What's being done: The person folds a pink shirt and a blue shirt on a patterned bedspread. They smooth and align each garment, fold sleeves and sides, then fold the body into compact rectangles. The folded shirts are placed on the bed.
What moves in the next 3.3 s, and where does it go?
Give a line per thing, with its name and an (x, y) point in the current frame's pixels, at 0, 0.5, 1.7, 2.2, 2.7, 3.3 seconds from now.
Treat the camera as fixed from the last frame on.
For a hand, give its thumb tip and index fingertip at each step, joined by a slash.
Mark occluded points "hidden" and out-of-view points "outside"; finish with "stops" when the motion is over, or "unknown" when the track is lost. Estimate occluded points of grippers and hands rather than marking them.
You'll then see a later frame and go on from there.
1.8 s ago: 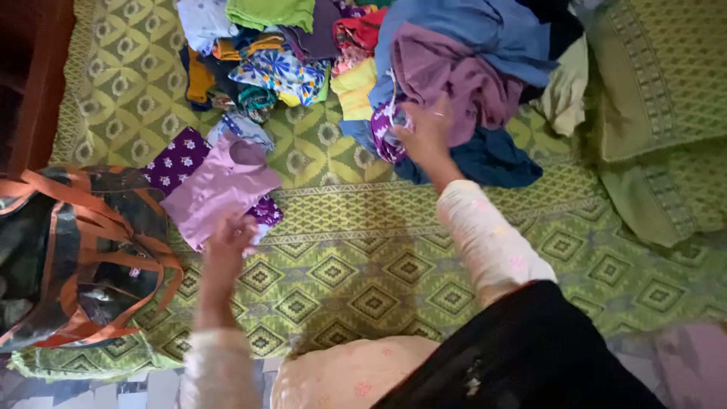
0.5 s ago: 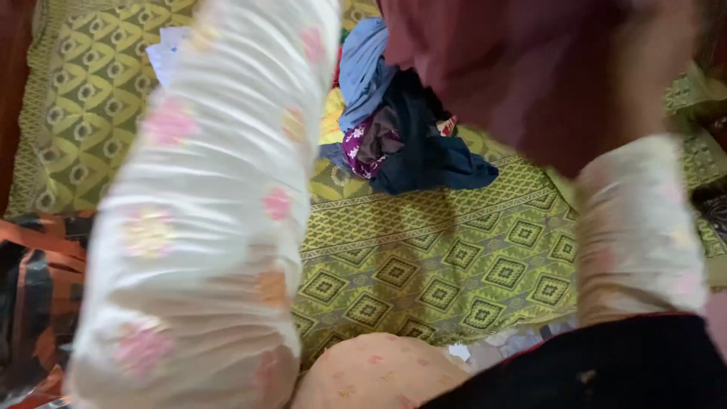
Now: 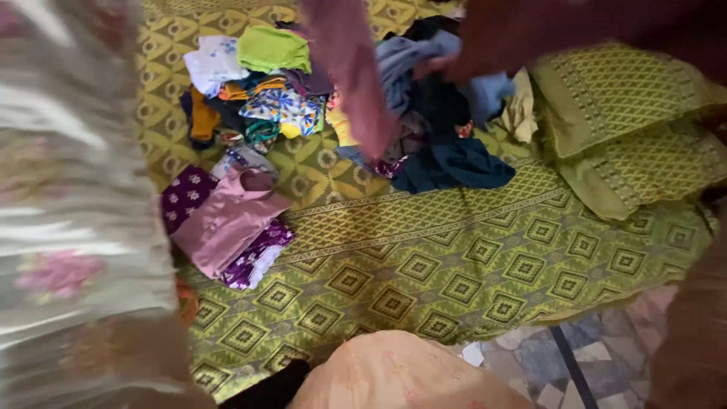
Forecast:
mauve drawstring trousers: (431, 114) (357, 145) (338, 193) (347, 195) (352, 215) (363, 246)

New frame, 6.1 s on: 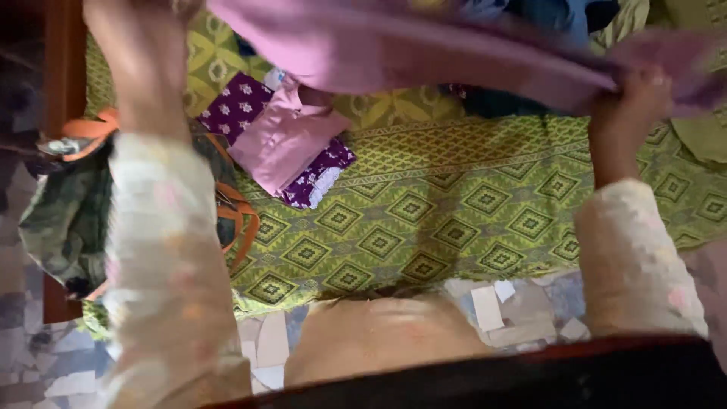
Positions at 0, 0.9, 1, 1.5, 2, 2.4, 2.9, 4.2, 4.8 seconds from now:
mauve drawstring trousers: (432, 51) (385, 177) (384, 177) (382, 180) (389, 188) (395, 166) (463, 166) (446, 188) (452, 183)
left hand: outside (250, 233)/(251, 225) (249, 236)/(250, 228) (245, 238)/(241, 232) (232, 229)/(233, 229) (278, 177)/(284, 181) (328, 209)/(331, 207) (332, 257)/(327, 255) (343, 222)/(320, 217)
right hand: (615, 91)/(623, 79) (545, 212)/(557, 204) (556, 205)/(561, 197) (517, 186)/(529, 169) (554, 263)/(547, 256) (574, 180)/(561, 181) unknown

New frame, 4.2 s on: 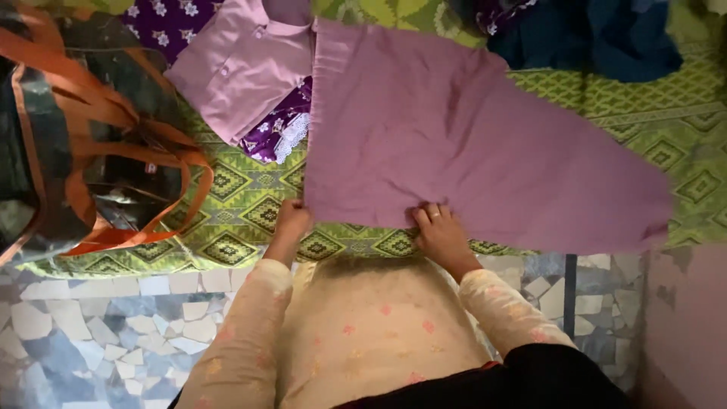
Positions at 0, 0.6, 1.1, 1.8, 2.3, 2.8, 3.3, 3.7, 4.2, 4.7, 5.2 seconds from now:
mauve drawstring trousers: (460, 148) (471, 147) (471, 173) (409, 78) (411, 83) (402, 88) (407, 84) (406, 82) (414, 85) (418, 84) (407, 81)
left hand: (313, 203)/(307, 197) (329, 169)/(301, 158) (348, 105)/(323, 107) (248, 12)/(222, 18) (262, 39)/outside (245, 14)/outside (446, 172)/(457, 132) (508, 173)/(526, 157) (513, 190)/(528, 179) (567, 140)/(587, 124) (581, 154)/(587, 141)
right hand: (417, 228)/(416, 209) (413, 212)/(416, 194) (468, 80)/(478, 74) (405, 2)/outside (309, 172)/(297, 136) (277, 155)/(270, 127) (539, 170)/(570, 162) (568, 174)/(599, 181) (577, 195)/(579, 204) (572, 164)/(583, 162) (569, 171)/(601, 164)

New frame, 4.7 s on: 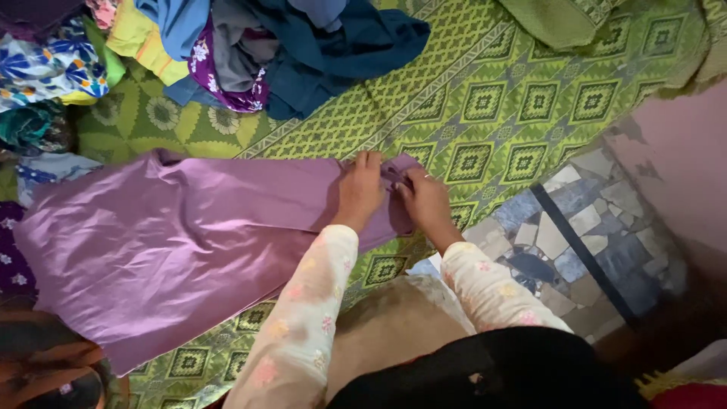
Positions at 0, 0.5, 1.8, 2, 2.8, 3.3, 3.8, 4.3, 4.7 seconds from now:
mauve drawstring trousers: (222, 239) (214, 240) (222, 258) (219, 259) (285, 222) (264, 224) (270, 219) (266, 243) (275, 239)
left hand: (378, 174)/(380, 154) (401, 171)/(400, 156) (318, 270)/(321, 258) (325, 275)/(324, 264) (354, 255)/(354, 234) (245, 273)/(209, 265) (223, 275)/(193, 259) (117, 280)/(84, 288) (122, 278)/(109, 274)
right hand: (399, 186)/(407, 177) (405, 189)/(425, 164) (406, 185)/(395, 171) (407, 185)/(395, 170) (405, 183)/(402, 169) (281, 248)/(277, 222) (231, 266)/(223, 242) (223, 181)/(213, 152) (228, 191)/(219, 181)

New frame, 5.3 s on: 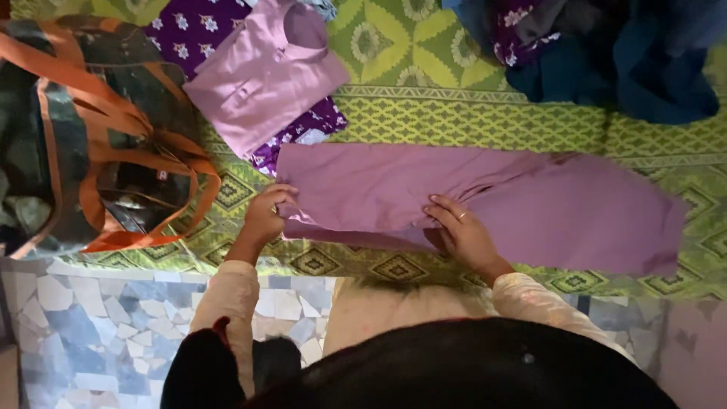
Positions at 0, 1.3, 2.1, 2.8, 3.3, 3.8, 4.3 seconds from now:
mauve drawstring trousers: (477, 204) (485, 203) (437, 197) (456, 199) (464, 200) (458, 197) (417, 181)
left hand: (298, 217)/(296, 206) (318, 200)/(297, 190) (349, 191)/(332, 123) (407, 220)/(396, 164) (462, 230)/(457, 165) (470, 213)/(459, 157) (371, 171)/(376, 173)
right hand: (436, 228)/(426, 210) (433, 192)/(457, 161) (376, 161)/(364, 151) (469, 191)/(487, 178) (566, 219)/(600, 210) (532, 207)/(551, 198) (369, 206)/(376, 178)

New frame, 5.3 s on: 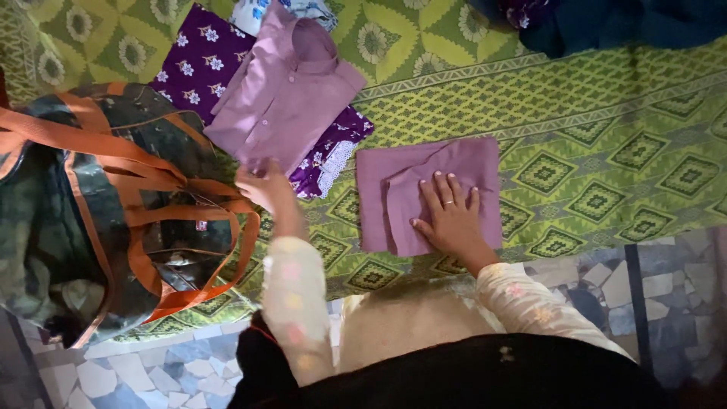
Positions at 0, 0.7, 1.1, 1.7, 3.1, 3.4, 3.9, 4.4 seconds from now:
mauve drawstring trousers: (428, 193) (451, 193) (451, 193) (439, 210) (449, 204) (530, 181) (641, 177) (704, 164)
pink collared button shirt: (282, 97) (355, 88) (426, 187) (433, 196) (446, 194) (529, 173) (637, 169) (691, 159)
left hand: (276, 162)/(258, 165) (361, 98)/(347, 77) (366, 202)/(367, 181) (379, 209)/(374, 198) (401, 202)/(392, 185) (482, 173)/(475, 147) (600, 155)/(594, 129) (699, 174)/(717, 122)
right hand: (414, 220)/(425, 181) (372, 168)/(357, 171) (518, 170)/(473, 163) (490, 197)/(489, 184) (502, 193)/(494, 186) (590, 183)/(586, 178) (701, 187)/(700, 181) (717, 158)/outside

